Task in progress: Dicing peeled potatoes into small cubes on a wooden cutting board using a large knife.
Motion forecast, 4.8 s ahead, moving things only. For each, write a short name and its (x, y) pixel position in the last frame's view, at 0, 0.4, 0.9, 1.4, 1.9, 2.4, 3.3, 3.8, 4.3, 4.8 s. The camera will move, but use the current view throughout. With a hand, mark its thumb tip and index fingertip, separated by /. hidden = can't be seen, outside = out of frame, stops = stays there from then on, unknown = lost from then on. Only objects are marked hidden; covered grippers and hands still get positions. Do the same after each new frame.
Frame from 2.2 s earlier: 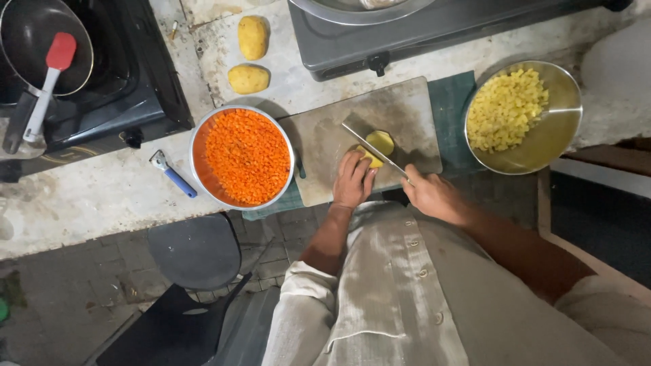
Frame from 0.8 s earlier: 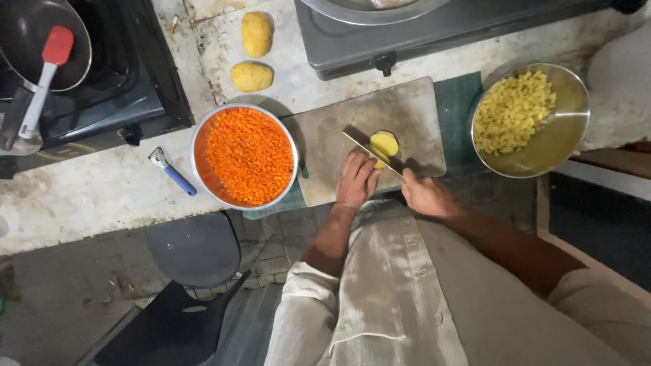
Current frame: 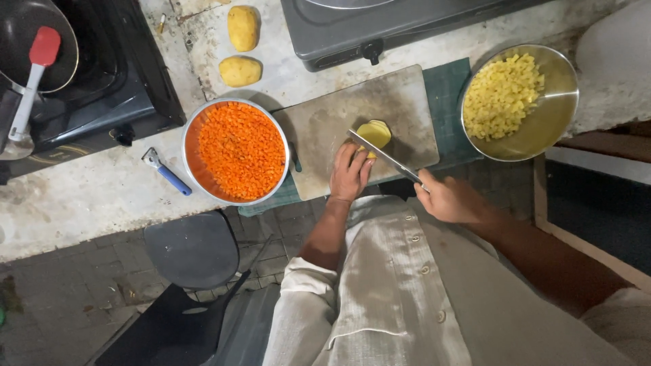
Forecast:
steel cleaver: (387, 159) (379, 155) (370, 145) (385, 143) (394, 140) (396, 139) (386, 153) (385, 153) (381, 152) (376, 150)
right hand: (419, 190)/(424, 185) (412, 189)/(415, 181) (401, 178)/(402, 167) (415, 175)/(417, 165) (426, 170)/(427, 174) (426, 175)/(435, 170) (424, 180)/(425, 175) (424, 178)/(421, 173) (416, 182)/(414, 170) (406, 181)/(406, 167)

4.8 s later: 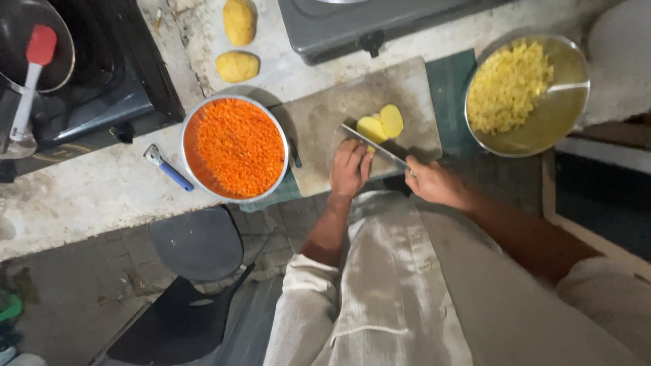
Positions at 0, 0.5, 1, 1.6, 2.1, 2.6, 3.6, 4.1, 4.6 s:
steel cleaver: (376, 146) (398, 136) (399, 145) (393, 167) (380, 166) (403, 190) (416, 142) (415, 147) (413, 149)
peeled potato end piece: (366, 148) (368, 147) (348, 147) hidden hidden hidden (320, 152) stops
bunch of cut potato slices: (373, 128) (373, 128) (373, 128) (373, 128) (380, 132) (390, 131) (374, 134) (380, 133) (367, 134)
single round potato slice: (392, 120) (392, 120) (392, 120) (392, 120) (392, 120) (400, 122) (389, 127) (395, 120) (403, 112)
left hand: (373, 157)/(367, 148) (378, 156)/(364, 141) (362, 157)/(348, 134) (366, 163)/(365, 155) (362, 150)/(361, 145) (397, 134)/(392, 105) (385, 155)/(356, 118) (393, 145)/(367, 112) (380, 148)/(357, 116)
right hand: (407, 178)/(407, 164) (427, 170)/(432, 166) (429, 184)/(436, 177) (418, 189)/(410, 177) (415, 190)/(403, 177) (445, 212)/(441, 201) (444, 187)/(445, 173) (444, 191)/(442, 181) (442, 190)/(440, 183)

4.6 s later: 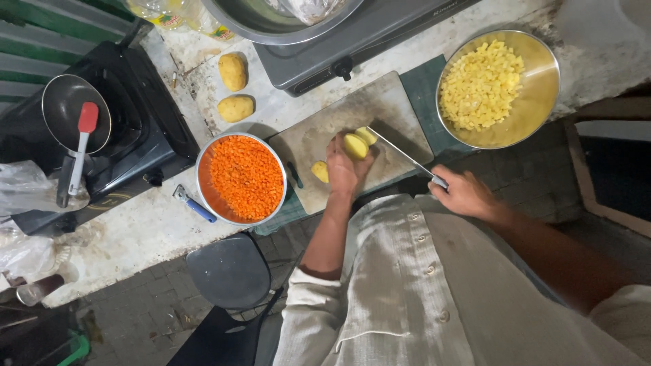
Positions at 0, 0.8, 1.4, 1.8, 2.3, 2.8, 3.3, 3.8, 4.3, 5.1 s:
steel cleaver: (402, 154) (377, 156) (372, 160) (375, 156) (362, 155) (365, 151) (364, 156) (365, 159) (364, 160) (359, 156)
left hand: (371, 158)/(345, 132) (365, 172)/(347, 146) (364, 175)/(354, 156) (366, 176)/(359, 157) (361, 167)/(363, 158) (363, 167)/(364, 159) (363, 167)/(364, 159) (362, 167)/(364, 158) (362, 168)/(360, 158) (360, 171)/(356, 161)
right hand: (436, 188)/(433, 182) (409, 190)/(409, 183) (401, 194)/(404, 189) (403, 192)/(407, 186) (396, 187)/(400, 183) (395, 181)/(397, 173) (396, 186)/(399, 179) (395, 184)/(398, 176) (398, 187)/(402, 183) (392, 183)/(395, 177)

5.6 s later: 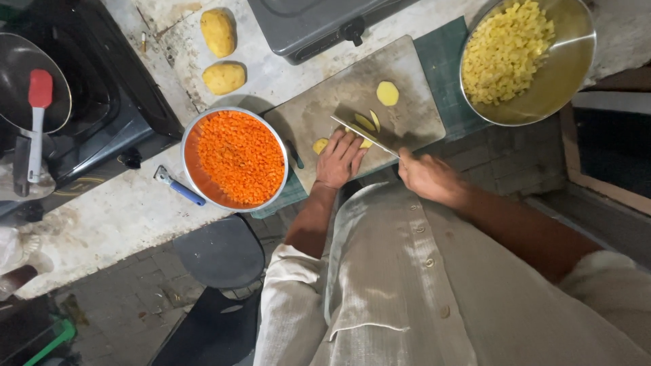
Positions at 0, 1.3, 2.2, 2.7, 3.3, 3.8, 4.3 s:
steel cleaver: (365, 135) (361, 133) (363, 141) (368, 142) (367, 145) (378, 131) (383, 134)
right hand: (403, 170)/(404, 163) (396, 166)/(398, 156) (402, 176)/(400, 165) (401, 171)/(405, 167) (398, 167)/(400, 161) (413, 163)/(420, 159) (421, 164)/(427, 155)

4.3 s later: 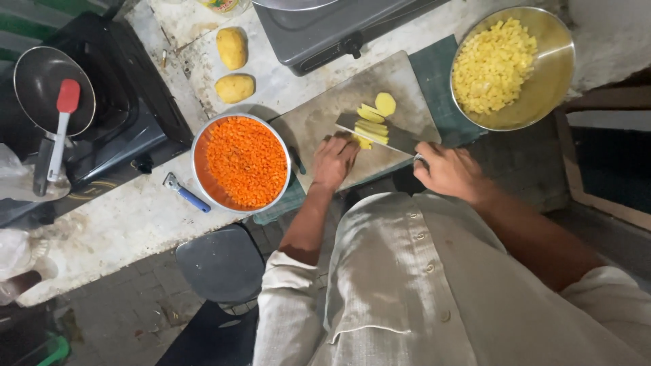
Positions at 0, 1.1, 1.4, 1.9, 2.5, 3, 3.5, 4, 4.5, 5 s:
steel cleaver: (381, 136) (408, 91) (395, 103) (389, 129) (403, 137) (419, 136) (385, 144) (379, 149) stops
bunch of cut potato slices: (370, 129) (368, 128) (368, 132) (364, 137) (368, 134) (364, 139) (360, 144) (362, 142) (363, 142) (359, 139)
left hand: (361, 146)/(356, 146) (358, 145)/(370, 122) (353, 154)/(376, 114) (363, 154)/(362, 123) (381, 142)/(373, 120) (390, 125)/(388, 123) (353, 126)/(358, 124) (374, 163)/(355, 126) (373, 164)/(359, 122) (373, 156)/(338, 135)
right hand: (417, 164)/(423, 155) (430, 141)/(435, 134) (426, 155)/(428, 143) (420, 172)/(420, 161) (420, 183)/(422, 173) (427, 184)/(432, 174) (409, 186)/(407, 171) (403, 189)/(398, 174) (403, 192)/(399, 181) (398, 192)/(397, 182)

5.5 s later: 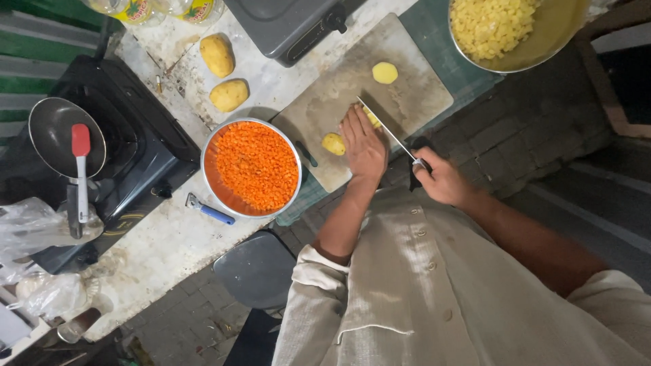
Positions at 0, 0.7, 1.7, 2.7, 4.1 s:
steel cleaver: (388, 129) (386, 131) (383, 124) (376, 116) (367, 117)
left hand: (381, 129)/(358, 108) (378, 137)/(362, 114) (375, 133)/(371, 125) (375, 130)/(369, 122) (374, 132)/(371, 128)
right hand: (417, 169)/(413, 159) (418, 170)/(414, 159) (414, 159)/(416, 152) (401, 147)/(407, 151) (395, 148)/(404, 155)

